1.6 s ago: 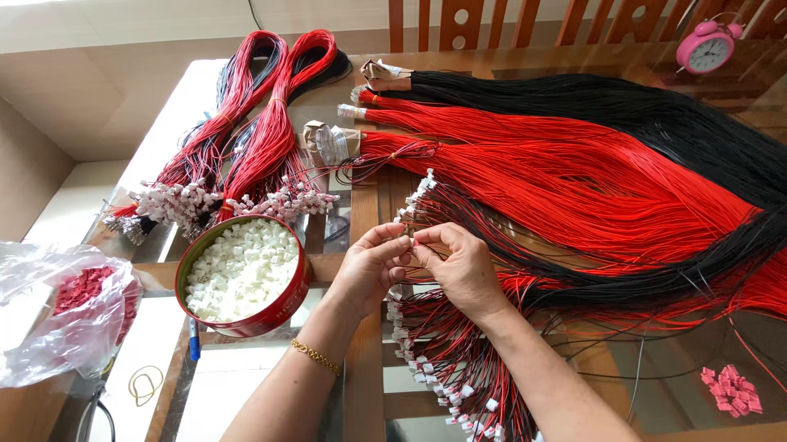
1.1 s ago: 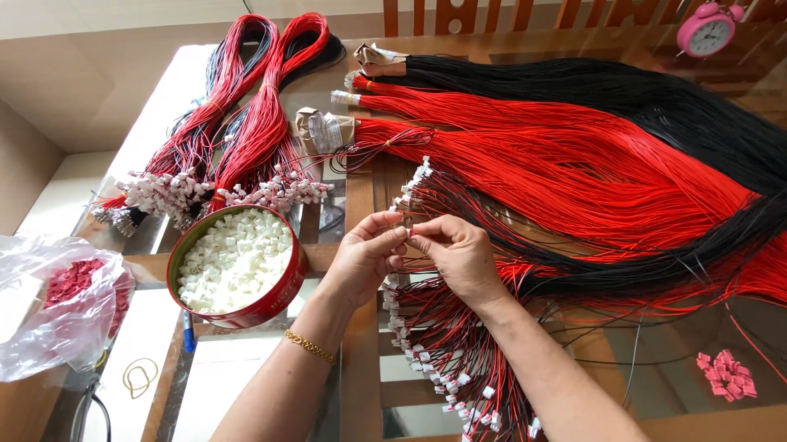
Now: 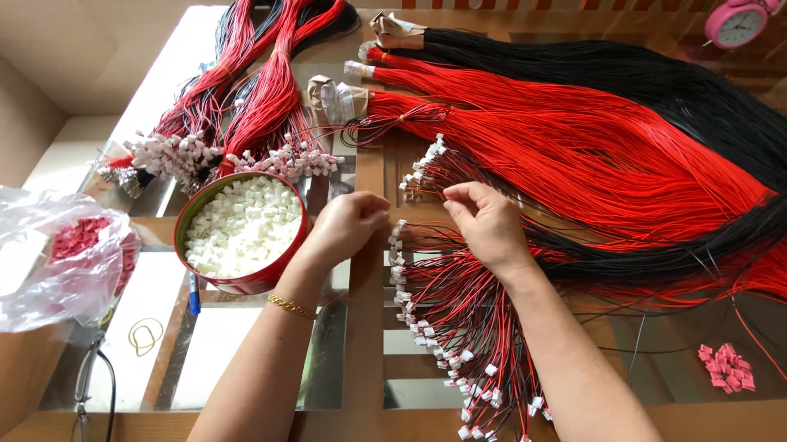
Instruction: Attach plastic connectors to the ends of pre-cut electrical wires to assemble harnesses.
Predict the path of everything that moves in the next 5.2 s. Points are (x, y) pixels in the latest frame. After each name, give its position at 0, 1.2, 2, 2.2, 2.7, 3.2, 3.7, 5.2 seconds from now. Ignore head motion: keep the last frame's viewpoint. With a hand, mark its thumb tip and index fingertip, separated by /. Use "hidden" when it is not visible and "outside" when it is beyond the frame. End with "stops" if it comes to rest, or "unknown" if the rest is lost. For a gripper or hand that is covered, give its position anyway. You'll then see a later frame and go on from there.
red and black wire harness with white connector: hidden (399, 218) (423, 214) (421, 213) (423, 212) (430, 216) (412, 208) (407, 211)
small pink plastic clip: hidden hidden hidden hidden hidden hidden (427, 214) (410, 216)
left hand: (385, 218)/(386, 209) (392, 232)/(391, 216) (411, 216)/(413, 211) (409, 217)/(413, 211) (410, 215)/(413, 208) (417, 217)/(422, 213) (418, 210)/(415, 193) (405, 215)/(403, 188)
right hand: (447, 205)/(443, 197) (432, 221)/(428, 206) (726, 346)/(725, 356) (716, 330)/(707, 334) (768, 343)/(756, 342) (749, 324)/(745, 322) (437, 221)/(433, 203) (406, 223)/(406, 217)

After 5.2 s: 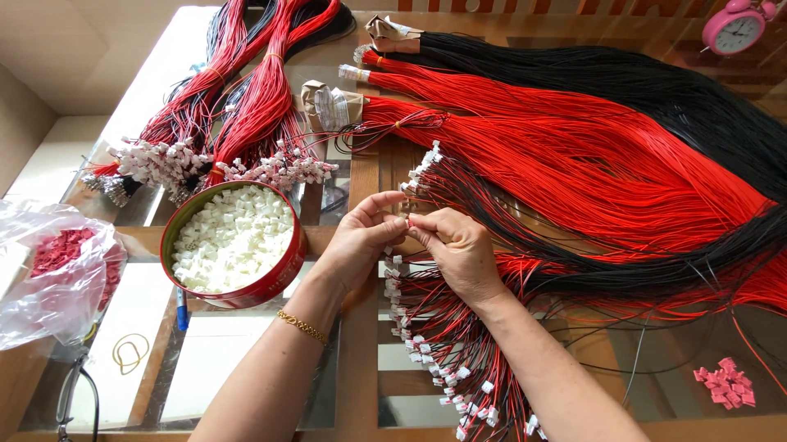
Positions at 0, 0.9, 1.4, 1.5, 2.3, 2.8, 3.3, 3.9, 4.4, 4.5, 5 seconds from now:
red and black wire harness with white connector: hidden hidden hidden hidden hidden hidden (399, 222) (434, 217) (436, 211) (438, 210) (432, 215)
left hand: (402, 221)/(400, 194) (410, 229)/(413, 201) (412, 230)/(414, 195) (412, 231)/(416, 199) (377, 217)/(392, 199) (382, 237)/(396, 222) (388, 236)/(399, 209) (419, 218)/(427, 210) (423, 217)/(428, 209) (425, 216)/(430, 208) (418, 217)/(426, 207)
right hand: (404, 230)/(404, 224) (401, 242)/(406, 234) (413, 241)/(412, 226) (414, 241)/(412, 227) (418, 244)/(419, 241) (431, 228)/(432, 230) (432, 228)/(430, 227) (514, 223)/(510, 210) (726, 363)/(724, 351) (718, 354)/(726, 358) (646, 242)/(648, 235)

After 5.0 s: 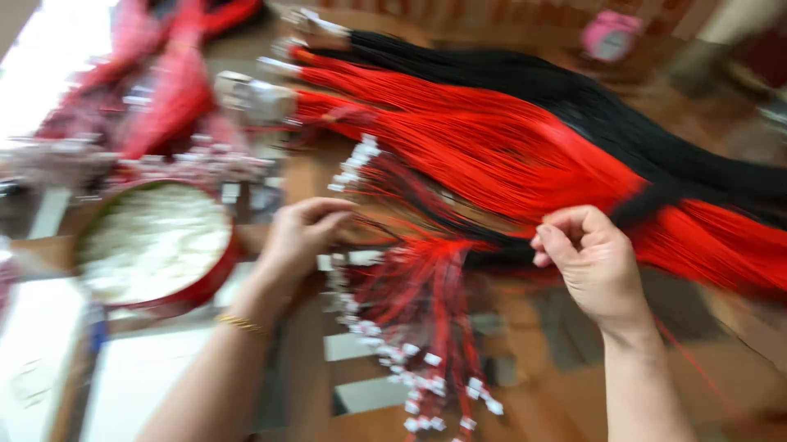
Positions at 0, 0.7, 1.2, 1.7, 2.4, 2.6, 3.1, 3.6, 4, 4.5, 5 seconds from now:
red and black wire harness with white connector: (359, 215) (338, 203) (337, 205) (337, 209) (335, 210) (332, 211) (331, 218) (335, 211) hidden hidden hidden
red and black wire harness with white connector: hidden hidden hidden hidden hidden hidden hidden (329, 237) (346, 218) stops
small pink plastic clip: (539, 228) (356, 207) (342, 213) (344, 218) hidden hidden hidden hidden hidden hidden hidden
left hand: (345, 218)/(354, 208) (344, 211)/(343, 192) (337, 212)/(332, 189) (336, 216)/(332, 190) (345, 221)/(343, 191) (308, 204)/(309, 190) (313, 238)/(318, 221) (323, 246)/(325, 223) (335, 221)/(341, 218) (329, 218)/(337, 216) (333, 222)/(343, 218)
right hand: (542, 229)/(544, 223) (360, 212)/(355, 200) (341, 224)/(343, 215) (337, 227)/(340, 219) (340, 231)/(344, 224) (364, 214)/(362, 211) (354, 243)/(363, 240) (363, 233)/(366, 227) (388, 232)/(371, 229) (622, 323)/(621, 317) (603, 303)/(599, 306)

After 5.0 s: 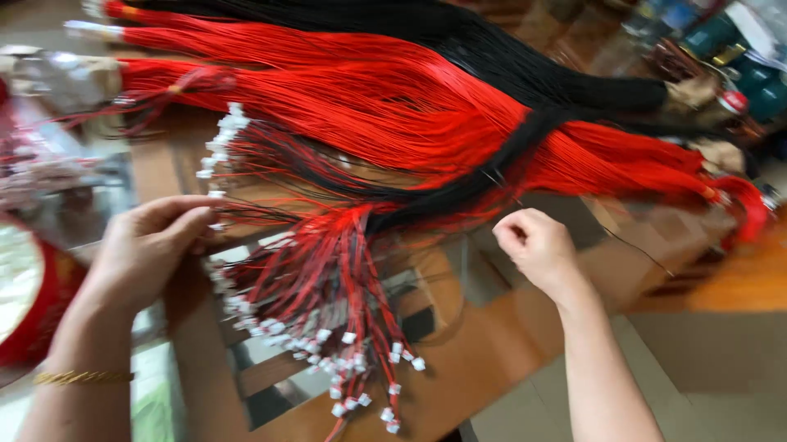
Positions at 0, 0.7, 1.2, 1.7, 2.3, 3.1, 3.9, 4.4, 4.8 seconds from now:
red and black wire harness with white connector: (221, 198) (193, 211) (194, 214) (194, 214) (191, 220) (202, 217) hidden hidden hidden
bunch of wires with white connectors: hidden hidden hidden hidden hidden hidden (267, 232) (274, 221) (313, 202)
small pink plastic clip: hidden (203, 216) (200, 221) (200, 224) (193, 228) hidden hidden hidden hidden
left hand: (204, 212)/(217, 205) (200, 220)/(189, 191) (200, 222)/(189, 192) (200, 225)/(188, 190) (204, 230)/(188, 188) (218, 224)/(206, 188) (214, 220)/(215, 205) (211, 221)/(212, 205) (200, 218)/(207, 201)
right hand: (504, 234)/(501, 237) (210, 224)/(204, 206) (204, 234)/(200, 224) (202, 235)/(198, 223) (196, 235)/(192, 226) (210, 234)/(209, 226) (272, 239)/(266, 246) (278, 227)/(268, 224) (309, 220)/(288, 213)

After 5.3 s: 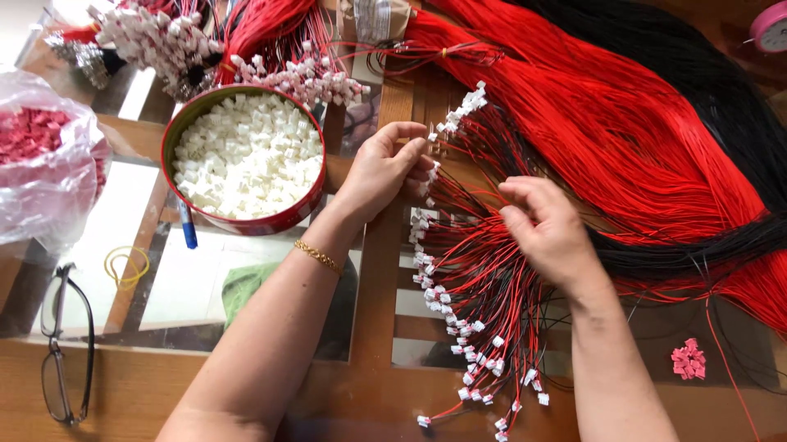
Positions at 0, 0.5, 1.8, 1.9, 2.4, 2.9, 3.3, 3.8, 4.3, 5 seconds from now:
red and black wire harness with white connector: hidden hidden (436, 179) (439, 176) (444, 173) (455, 176) (436, 155) (434, 156) (437, 175) (436, 180)
small pink plastic clip: hidden hidden hidden hidden (678, 374) (717, 350) (532, 195) (440, 166) (439, 179) (438, 182)
left hand: (420, 142)/(425, 130) (394, 131)/(404, 120) (427, 189)/(435, 173) (428, 181)/(436, 169) (437, 177)/(439, 170) (442, 177)/(450, 173) (426, 157)/(430, 147) (424, 160)/(418, 139) (434, 172)/(429, 147) (437, 178)/(433, 151)
right hand: (503, 213)/(498, 188) (485, 233)/(481, 227) (729, 376)/(726, 361) (713, 379)/(713, 369) (689, 386)/(690, 372) (718, 368)/(718, 357) (520, 202)/(531, 187) (440, 176)/(441, 160) (437, 187)/(440, 173) (438, 190)/(435, 178)

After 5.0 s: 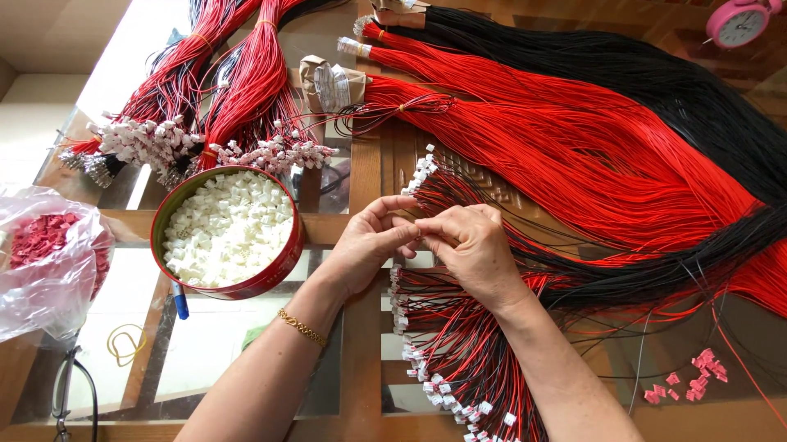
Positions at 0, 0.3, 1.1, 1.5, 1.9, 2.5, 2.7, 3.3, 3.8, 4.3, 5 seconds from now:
red and black wire harness with white connector: (417, 230) (419, 233) (421, 253) hidden hidden hidden hidden hidden hidden hidden hidden
red and black wire harness with white connector: hidden hidden hidden (405, 199) (423, 192) (445, 207) (439, 200) (429, 214) (424, 218) (425, 219) (417, 232)
small pink plastic clip: hidden hidden hidden hidden hidden (661, 370) (697, 345) (441, 213) (429, 227) (427, 223) (420, 229)
left hand: (418, 228)/(413, 202) (417, 230)/(413, 202) (421, 253)/(425, 211) (400, 211)/(405, 199) (407, 205)/(412, 191) (433, 215)/(435, 208) (423, 209)/(428, 203) (420, 213)/(425, 204) (413, 218)/(421, 207) (413, 218)/(420, 208) (417, 228)/(411, 200)
right hand: (420, 239)/(414, 229) (421, 245)/(426, 232) (418, 258)/(424, 248) (423, 282)/(418, 271) (698, 352)/(694, 337) (670, 373)/(664, 372) (705, 353)/(700, 348) (449, 213)/(445, 201) (424, 236)/(428, 219) (425, 232)/(430, 214) (415, 236)/(417, 228)

